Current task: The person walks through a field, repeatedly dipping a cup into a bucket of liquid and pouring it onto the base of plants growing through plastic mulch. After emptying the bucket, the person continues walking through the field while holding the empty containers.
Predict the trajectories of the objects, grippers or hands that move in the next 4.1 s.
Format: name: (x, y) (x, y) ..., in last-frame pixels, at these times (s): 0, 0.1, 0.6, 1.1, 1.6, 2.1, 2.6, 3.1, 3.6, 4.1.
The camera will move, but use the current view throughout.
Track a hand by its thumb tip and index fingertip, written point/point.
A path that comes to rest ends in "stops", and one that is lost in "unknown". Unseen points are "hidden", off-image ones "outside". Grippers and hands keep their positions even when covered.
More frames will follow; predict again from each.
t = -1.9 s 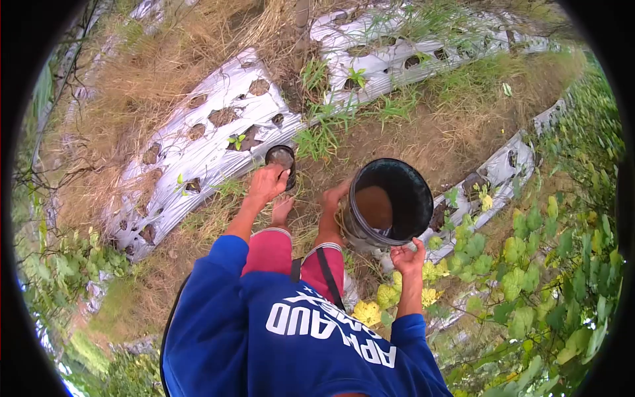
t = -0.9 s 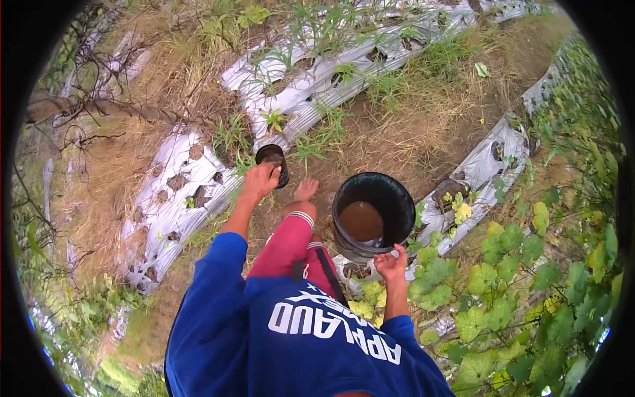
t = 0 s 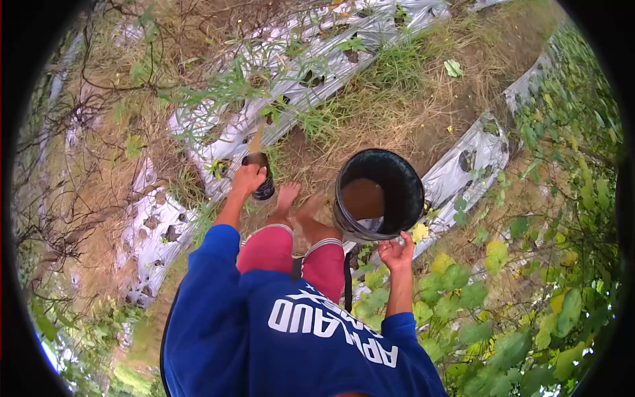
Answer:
black plastic bucket: (378, 196) (393, 183) (437, 144) (462, 104) (476, 70) (503, 64) (527, 70) (534, 73) (515, 55) (499, 51)
small black ribbed cup: (259, 177) (271, 163) (360, 110) (377, 86) (456, 40) (470, 81) (468, 102) (486, 91) (500, 42) (458, 26)
left hand: (265, 169)/(258, 174) (278, 164)/(269, 171) (369, 104)/(358, 109) (381, 71)/(369, 75) (463, 50)/(459, 50) (474, 80)/(466, 81) (472, 100)/(469, 97) (489, 84)/(484, 80) (506, 51)/(502, 51) (462, 26)/(458, 30)
right hand: (403, 232)/(391, 233) (418, 219)/(405, 220) (463, 170)/(451, 175) (488, 127)/(480, 133) (504, 93)/(500, 99) (526, 85)/(521, 87) (543, 90)/(538, 91) (547, 89)/(541, 91) (532, 69)/(530, 73) (522, 62)/(519, 66)

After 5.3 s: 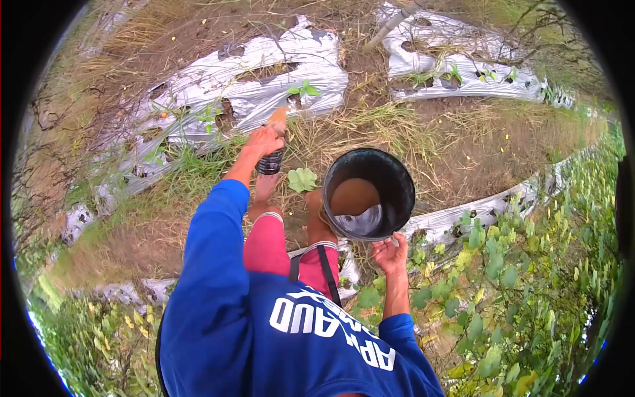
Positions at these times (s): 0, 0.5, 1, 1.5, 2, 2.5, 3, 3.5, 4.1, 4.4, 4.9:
black plastic bucket: (368, 195) (421, 209) (468, 196) (503, 180) (527, 174) (533, 169) (539, 151) (555, 140) (575, 148) (578, 156) (578, 161)
small black ribbed cup: (270, 153) (318, 151) (434, 136) (476, 115) (505, 123) (513, 114) (529, 105) (544, 144) (527, 152) (537, 148) (552, 142)
left hand: (281, 140)/(273, 141) (325, 153)/(313, 157) (444, 136)/(432, 132) (485, 110)/(474, 105) (510, 126)/(501, 125) (519, 108)/(510, 102) (532, 110)/(527, 108) (545, 139)/(540, 140) (529, 150)/(526, 148) (530, 154)/(527, 153) (548, 155)/(546, 152)
right hand: (397, 233)/(386, 235) (442, 236)/(429, 238) (480, 227)/(469, 226) (514, 211)/(506, 210) (534, 199)/(527, 199) (543, 189)/(537, 190) (549, 172)/(545, 176) (562, 160)/(560, 161) (580, 163)/(576, 164) (582, 170)/(578, 172) (581, 172)/(576, 172)

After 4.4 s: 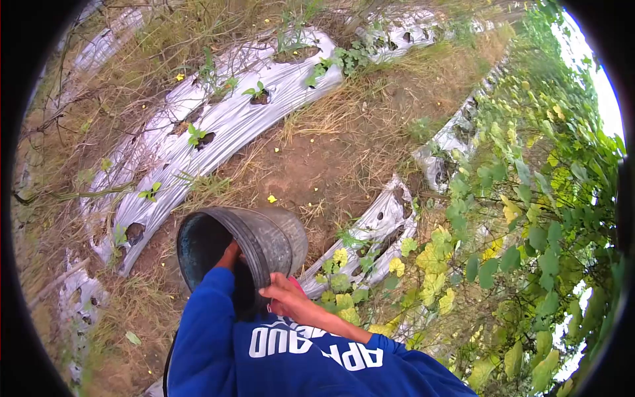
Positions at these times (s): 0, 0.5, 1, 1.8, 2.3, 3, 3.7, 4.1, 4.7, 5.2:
black plastic bucket: (244, 255) (290, 239) (291, 205) (315, 149) (339, 130) (394, 132) (421, 105) (435, 93) (450, 86) (454, 84)
small black ribbed cup: (236, 244) (240, 222) (247, 191) (218, 160) (259, 130) (318, 109) (362, 84) (382, 66) (414, 60) (419, 48)
left hand: (249, 247)/(251, 243) (279, 228)/(278, 221) (256, 203)/(248, 207) (224, 155)/(218, 163) (266, 122)/(257, 130) (325, 109)/(316, 116) (365, 74)/(355, 80) (387, 67)/(380, 71) (419, 57)/(411, 59) (422, 45)/(414, 46)
right hand: (264, 289)/(270, 289) (313, 264)/(309, 261) (328, 213)/(327, 219) (355, 160)/(356, 170) (378, 145)/(374, 152) (419, 143)/(413, 148) (445, 118)/(440, 123) (458, 106)/(453, 109) (468, 96)/(462, 99) (468, 95)/(465, 96)

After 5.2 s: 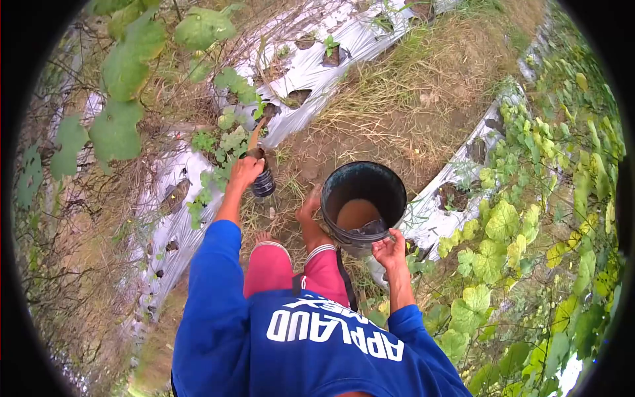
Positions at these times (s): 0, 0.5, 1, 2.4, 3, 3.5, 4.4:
black plastic bucket: (362, 207) (389, 184) (414, 147) (496, 83) (513, 87) (512, 79) (489, 63)
small black ribbed cup: (259, 174) (287, 170) (346, 118) (455, 116) hidden hidden (432, 24)
left hand: (263, 163)/(255, 166) (294, 167)/(282, 175) (354, 100)/(342, 107) (450, 104)/(449, 110) (455, 110)/(451, 110) (485, 80)/(480, 77) (433, 16)/(425, 19)
right hand: (392, 229)/(382, 232) (420, 212)/(410, 216) (446, 177)/(437, 182) (519, 108)/(516, 112) (531, 114)/(527, 115) (527, 94)/(521, 96) (515, 74)/(509, 79)

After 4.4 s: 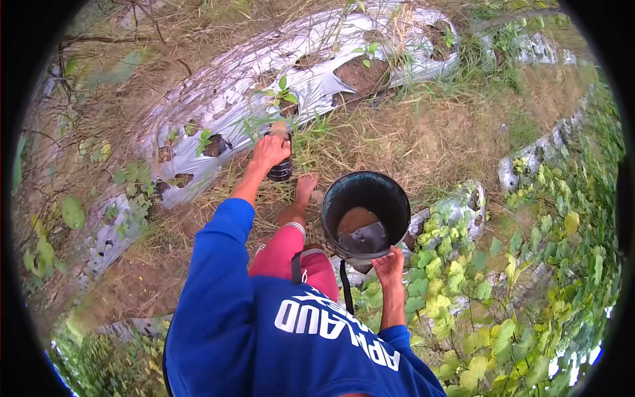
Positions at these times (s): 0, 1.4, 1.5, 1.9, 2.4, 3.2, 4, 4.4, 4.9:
black plastic bucket: (365, 216) (478, 156) (485, 153) (510, 135) (536, 122) (557, 123) (565, 107) (570, 99) (582, 102)
small black ribbed cup: (280, 158) (416, 83) (433, 84) (469, 74) (497, 62) (538, 74) (538, 72) (546, 68) (562, 78)
left hand: (287, 144)/(279, 146) (423, 89)/(413, 89) (439, 88)/(430, 87) (476, 69)/(465, 67) (501, 66)/(494, 64) (541, 78)/(537, 76) (539, 64)/(533, 64) (546, 61)/(542, 62) (564, 80)/(560, 78)
right hand: (394, 247)/(385, 246) (498, 177)/(489, 179) (505, 175)/(496, 177) (527, 161)/(519, 161) (551, 146)/(545, 146) (566, 140)/(562, 141) (577, 123)/(575, 124) (580, 116)/(580, 117) (590, 116)/(589, 117)

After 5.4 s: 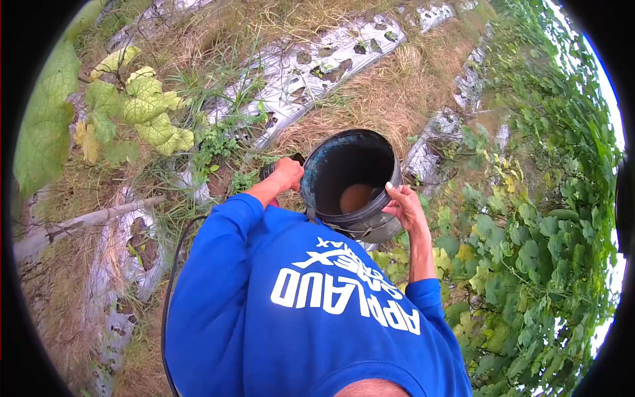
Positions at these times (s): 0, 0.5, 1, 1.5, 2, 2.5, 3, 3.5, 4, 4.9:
black plastic bucket: (352, 184) (351, 180) (342, 169) (342, 169) (343, 170) (322, 186) (331, 222) (325, 224) (333, 201) (390, 235)
small black ribbed cup: (279, 170) (281, 158) (279, 153) (277, 161) (270, 161) (252, 179) (252, 162) (247, 151) (234, 198) (325, 125)
left hand: (294, 186)/(292, 178) (295, 172)/(293, 171) (291, 166)/(289, 165) (288, 172)/(288, 170) (278, 171)/(276, 170) (256, 189)/(252, 187) (262, 155)/(256, 154) (253, 159)/(248, 160) (240, 197)/(235, 197) (333, 123)/(320, 127)
right hand: (390, 184)/(395, 192) (378, 174)/(381, 183) (370, 153)/(361, 161) (352, 148)/(344, 155) (344, 156)/(333, 162) (365, 200)/(357, 206) (351, 237)/(349, 239) (346, 238)/(343, 241) (358, 222)/(357, 225) (396, 254)/(390, 255)

